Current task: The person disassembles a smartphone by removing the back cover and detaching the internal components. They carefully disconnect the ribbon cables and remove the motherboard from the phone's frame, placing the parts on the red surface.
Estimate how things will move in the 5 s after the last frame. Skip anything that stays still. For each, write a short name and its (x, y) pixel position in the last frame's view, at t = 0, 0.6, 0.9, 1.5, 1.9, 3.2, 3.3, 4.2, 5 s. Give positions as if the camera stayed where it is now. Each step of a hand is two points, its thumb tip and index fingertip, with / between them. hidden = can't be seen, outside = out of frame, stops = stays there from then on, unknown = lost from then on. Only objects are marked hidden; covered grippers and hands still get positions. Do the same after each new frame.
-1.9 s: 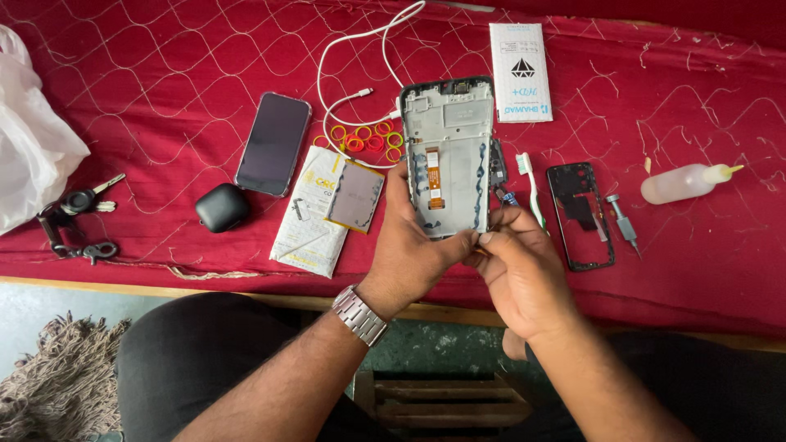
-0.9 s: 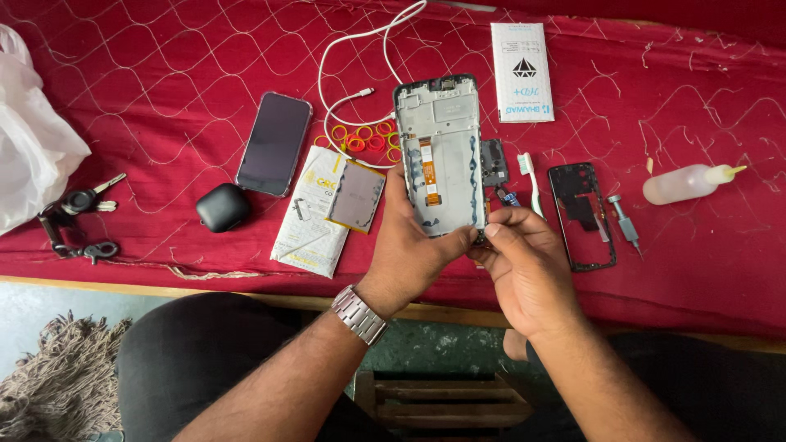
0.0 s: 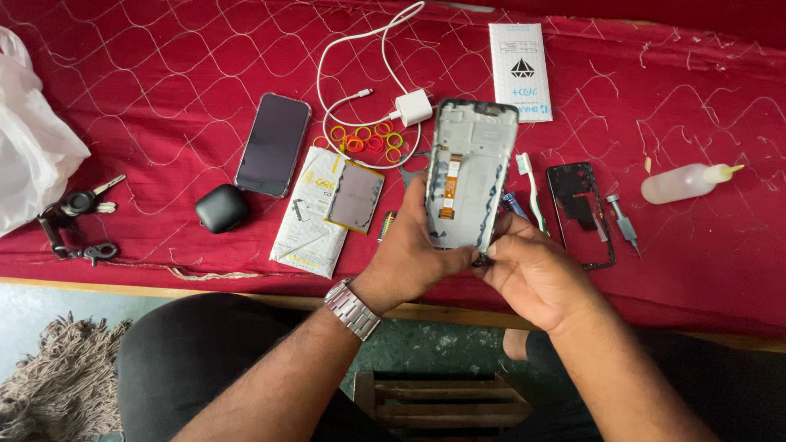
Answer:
smartphone frame with orange ribbon cable: (469, 179) (452, 179) (458, 186) (469, 193) (455, 182) (472, 188) (469, 187) (467, 186) (481, 202)
left hand: (475, 254)/(450, 183) (469, 250)/(434, 162) (473, 259)/(438, 165) (476, 266)/(445, 170) (475, 254)/(432, 161) (478, 267)/(435, 162) (477, 267)/(438, 164) (478, 265)/(432, 162) (475, 281)/(440, 176)
right hand: (494, 244)/(488, 228) (488, 241)/(486, 231) (496, 231)/(485, 225) (500, 216)/(496, 210) (491, 229)/(478, 208) (483, 248)/(487, 242) (486, 247)/(489, 242) (492, 234)/(489, 237) (490, 238)/(490, 229)

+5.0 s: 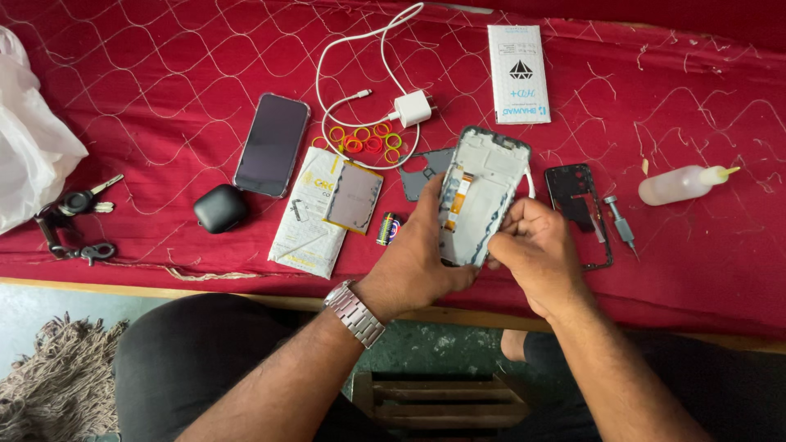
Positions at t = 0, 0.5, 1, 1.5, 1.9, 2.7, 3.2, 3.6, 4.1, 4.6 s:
right hand: (490, 236)/(490, 227) (499, 229)/(501, 236) (503, 224)/(503, 221) (514, 222)/(510, 223) (517, 212)/(509, 208) (510, 222)/(512, 221) (518, 212)/(511, 212) (518, 211)/(517, 206) (524, 206)/(520, 203) (521, 212)/(520, 211)

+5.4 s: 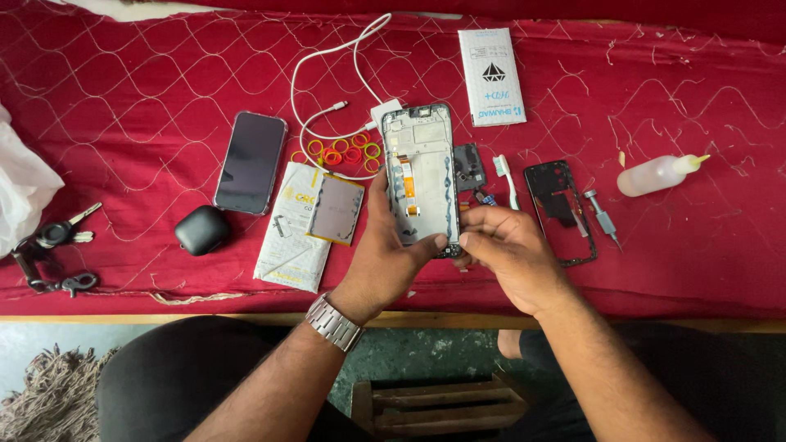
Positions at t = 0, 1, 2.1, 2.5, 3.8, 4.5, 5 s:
left hand: (443, 241)/(395, 165) (447, 247)/(399, 166) (447, 249)/(401, 167) (447, 249)/(399, 164) (443, 243)/(389, 180) (446, 245)/(380, 166) (449, 250)/(387, 172)

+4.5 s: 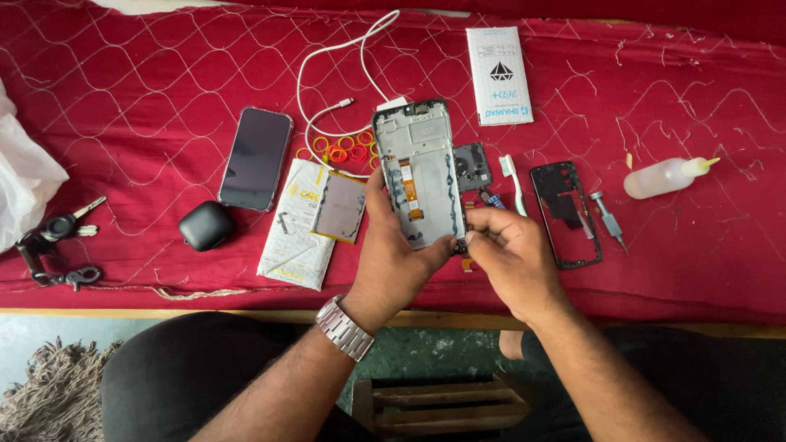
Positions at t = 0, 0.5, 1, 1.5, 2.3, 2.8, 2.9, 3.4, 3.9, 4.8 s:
smartphone frame with orange ribbon cable: (419, 178) (428, 178) (433, 179) (446, 185) (447, 189) (426, 180) (433, 182) (473, 220) (443, 196) (425, 176)
left hand: (452, 243)/(386, 161) (455, 248)/(393, 168) (453, 248)/(394, 167) (454, 251)/(407, 171) (457, 251)/(432, 191) (452, 237)/(423, 193) (456, 244)/(430, 196) (468, 286)/(453, 220) (461, 257)/(428, 200) (456, 239)/(417, 180)
right hand: (469, 236)/(454, 223) (475, 237)/(458, 223) (473, 235)/(460, 225) (469, 235)/(457, 219) (468, 242)/(457, 231) (485, 234)/(461, 214) (488, 227)/(466, 210) (519, 192)/(521, 201) (563, 181)/(535, 185) (486, 213)/(476, 216)

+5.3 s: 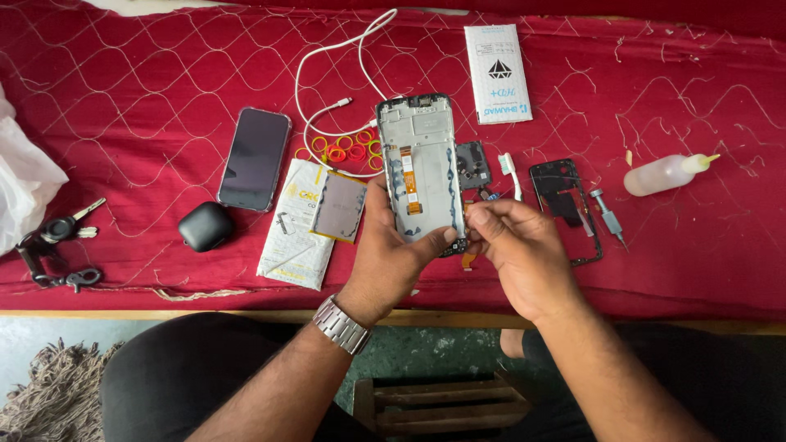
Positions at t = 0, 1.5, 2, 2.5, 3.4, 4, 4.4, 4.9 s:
right hand: (485, 214)/(473, 212) (468, 244)/(469, 239) (469, 240)/(467, 230) (476, 223)/(469, 221) (465, 233)/(456, 223) (462, 233)/(452, 226) (470, 232)/(455, 218) (468, 239)/(455, 235)

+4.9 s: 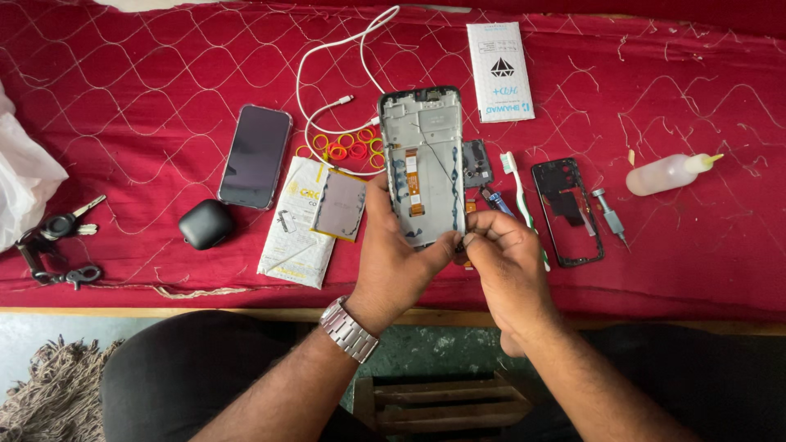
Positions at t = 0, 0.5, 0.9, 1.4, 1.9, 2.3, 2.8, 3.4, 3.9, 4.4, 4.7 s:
smartphone frame with orange ribbon cable: (424, 168) (417, 164) (419, 167) (422, 168) (424, 166) (424, 171) (430, 178) (445, 184) (438, 181) (450, 185) (445, 184)
left hand: (452, 239)/(410, 176) (457, 234)/(407, 174) (457, 236)/(406, 173) (458, 239)/(410, 173) (457, 239)/(410, 176) (459, 241)/(414, 177) (463, 248)/(417, 184) (465, 257)/(428, 196) (462, 252)/(424, 188) (466, 259)/(432, 189) (467, 257)/(432, 189)
right hand: (470, 239)/(457, 234) (473, 234)/(460, 224) (472, 232)/(464, 224) (475, 235)/(467, 229) (476, 234)/(467, 230) (471, 241)/(467, 234) (475, 244)/(474, 240) (478, 247)/(476, 240) (478, 245)/(473, 234) (477, 250)/(476, 241) (482, 244)/(480, 241)

